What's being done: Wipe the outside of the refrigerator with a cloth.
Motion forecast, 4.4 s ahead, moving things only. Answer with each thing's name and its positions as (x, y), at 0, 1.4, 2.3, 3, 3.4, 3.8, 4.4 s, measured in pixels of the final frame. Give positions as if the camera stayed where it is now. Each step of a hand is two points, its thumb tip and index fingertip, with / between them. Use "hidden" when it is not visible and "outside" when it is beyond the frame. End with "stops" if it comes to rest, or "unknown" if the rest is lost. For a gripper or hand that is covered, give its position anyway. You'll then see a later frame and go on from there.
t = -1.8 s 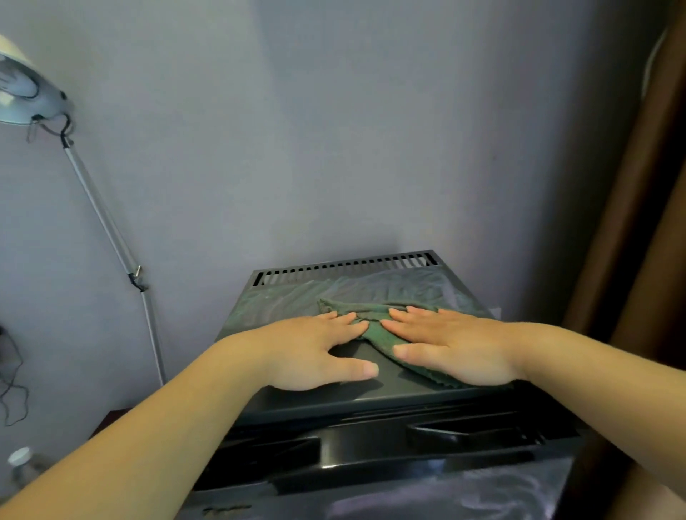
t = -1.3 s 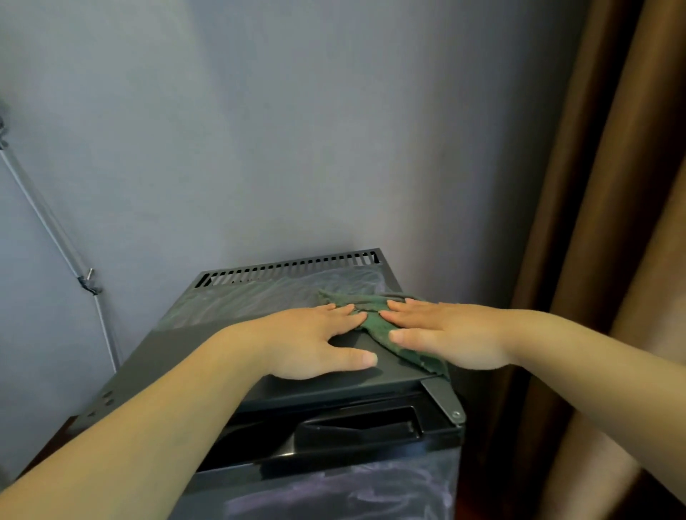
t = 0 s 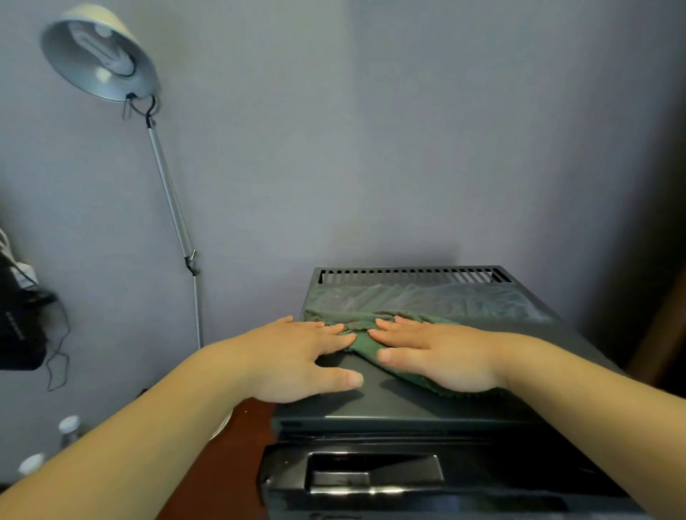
green cloth: (370, 343) (522, 337) (464, 328) (328, 334) (356, 327) (455, 324) (540, 319)
left hand: (360, 376)/(360, 332) (529, 370)/(503, 324) (473, 359)/(453, 319) (314, 361)/(318, 320) (346, 351)/(347, 311) (457, 349)/(441, 310) (555, 347)/(520, 306)
right hand: (378, 354)/(366, 328) (547, 352)/(509, 323) (478, 332)/(455, 315) (317, 331)/(317, 312) (363, 334)/(355, 312) (473, 328)/(450, 310) (564, 324)/(530, 306)

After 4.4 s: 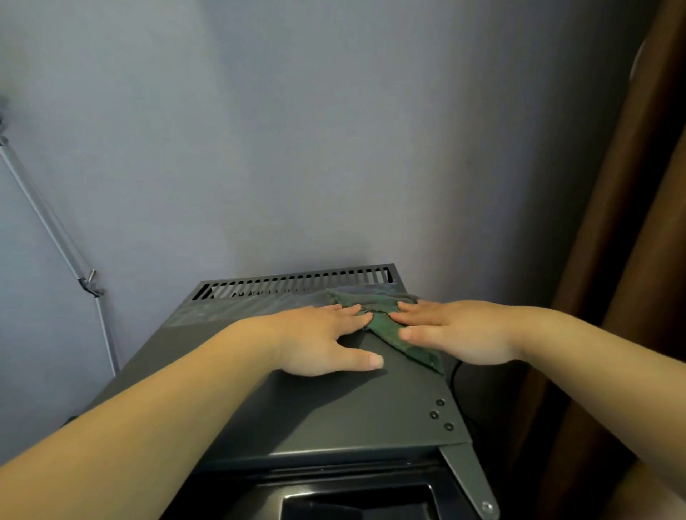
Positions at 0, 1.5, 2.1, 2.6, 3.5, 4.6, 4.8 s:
green cloth: (384, 326) (188, 334) (318, 318) (371, 308) (186, 317) (348, 300) (373, 295)
left hand: (381, 359)/(375, 312) (156, 357)/(189, 320) (304, 342)/(313, 306) (365, 337)/(362, 297) (171, 346)/(188, 309) (339, 323)/(341, 291) (368, 320)/(364, 287)
right hand: (398, 331)/(386, 311) (184, 340)/(199, 320) (326, 323)/(323, 306) (380, 311)/(372, 297) (178, 323)/(194, 306) (353, 306)/(354, 289) (378, 299)/(376, 285)

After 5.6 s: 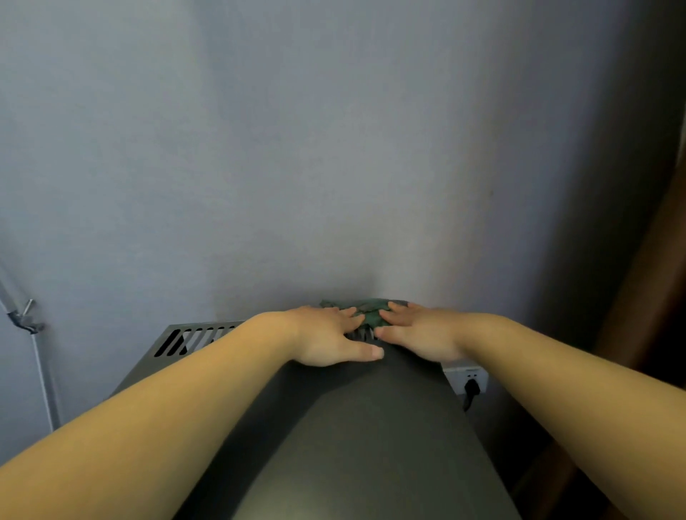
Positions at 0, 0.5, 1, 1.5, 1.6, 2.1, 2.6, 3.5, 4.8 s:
green cloth: (371, 315) (265, 327) (169, 336) (131, 370) (118, 382) outside outside outside hidden
left hand: (382, 352)/(364, 314) (263, 350)/(260, 319) (146, 355)/(182, 326) (63, 428)/(133, 365) (18, 449)/(125, 374) outside unknown
right hand: (372, 328)/(377, 307) (270, 332)/(272, 314) (173, 336)/(173, 319) (145, 382)/(148, 350) (137, 395)/(140, 362) outside/(53, 517) outside outside unknown

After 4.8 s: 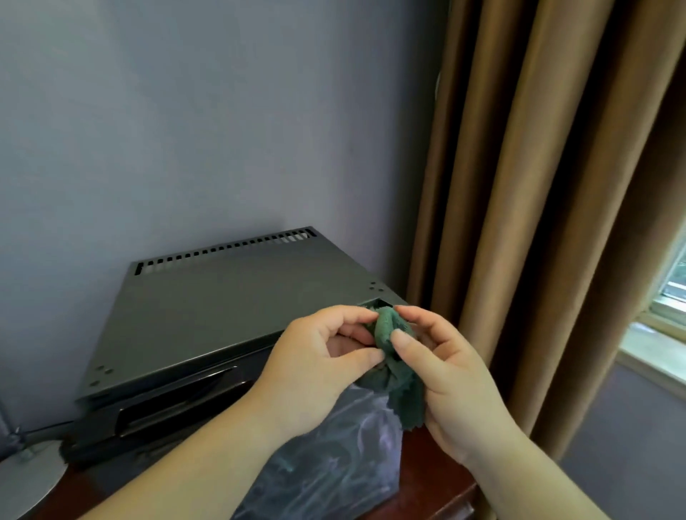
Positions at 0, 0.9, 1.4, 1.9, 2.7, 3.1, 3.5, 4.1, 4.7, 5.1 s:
green cloth: (397, 365) (411, 353) (391, 373) (372, 378) (362, 386) (350, 394) (340, 395) (374, 384) (352, 393) (321, 409)
left hand: (378, 358)/(381, 321) (356, 333)/(360, 310) (334, 342)/(361, 331) (333, 339)/(362, 331) (335, 340)/(363, 333) (334, 340)/(362, 335) (334, 340)/(362, 334) (334, 339)/(362, 334) (334, 340)/(363, 333) (303, 355)/(334, 344)
right hand: (396, 342)/(390, 317) (408, 338)/(412, 319) (411, 348)/(417, 338) (379, 357)/(397, 343) (371, 364)/(382, 351) (365, 363)/(376, 351) (349, 370)/(364, 357) (387, 355)/(395, 344) (360, 373)/(373, 355) (329, 385)/(341, 367)

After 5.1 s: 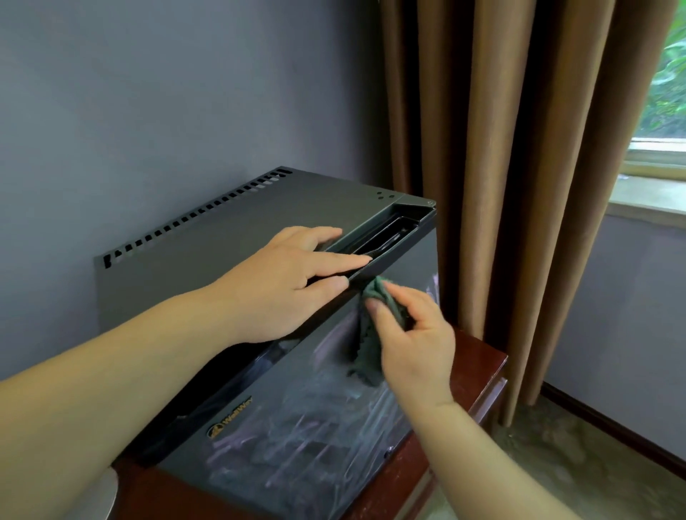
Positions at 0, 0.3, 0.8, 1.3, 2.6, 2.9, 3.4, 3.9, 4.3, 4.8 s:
green cloth: (374, 327) (343, 353) (351, 343) (313, 356) (237, 458) (225, 462) (220, 480) (318, 379) (245, 458) (205, 481)
left hand: (343, 276)/(372, 256) (299, 305)/(337, 284) (299, 301)/(335, 279) (273, 311)/(308, 291) (170, 386)/(216, 357) (152, 395)/(207, 360) (142, 400)/(204, 366) (150, 406)/(207, 362) stops
right hand: (374, 302)/(381, 281) (338, 334)/(348, 310) (355, 315)/(362, 294) (313, 334)/(319, 311) (228, 453)/(231, 427) (217, 455)/(218, 427) (209, 470)/(212, 448) (311, 360)/(309, 343) (238, 454)/(236, 432) (201, 472)/(203, 451)

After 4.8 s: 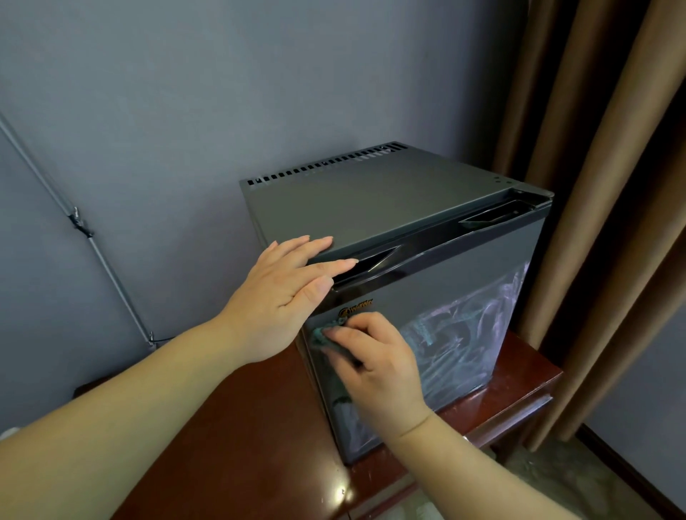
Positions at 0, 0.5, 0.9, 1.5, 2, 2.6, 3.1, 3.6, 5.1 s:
green cloth: (330, 345) (410, 333) (484, 309) (466, 293) (416, 306) (415, 301) (395, 330) (399, 321) (339, 376)
left hand: (322, 271)/(354, 258) (330, 274)/(358, 264) (354, 281)/(356, 257) (368, 305)/(351, 263) (373, 326)/(354, 270) (370, 327)/(354, 269) (363, 320)/(355, 269) (368, 327)/(354, 270) (335, 311)/(331, 271)
right hand: (329, 338)/(331, 326) (402, 302)/(406, 289) (483, 268)/(478, 267) (452, 268)/(462, 263) (411, 302)/(407, 296) (415, 308)/(409, 291) (395, 340)/(386, 330) (397, 332)/(390, 320) (342, 381)/(331, 372)

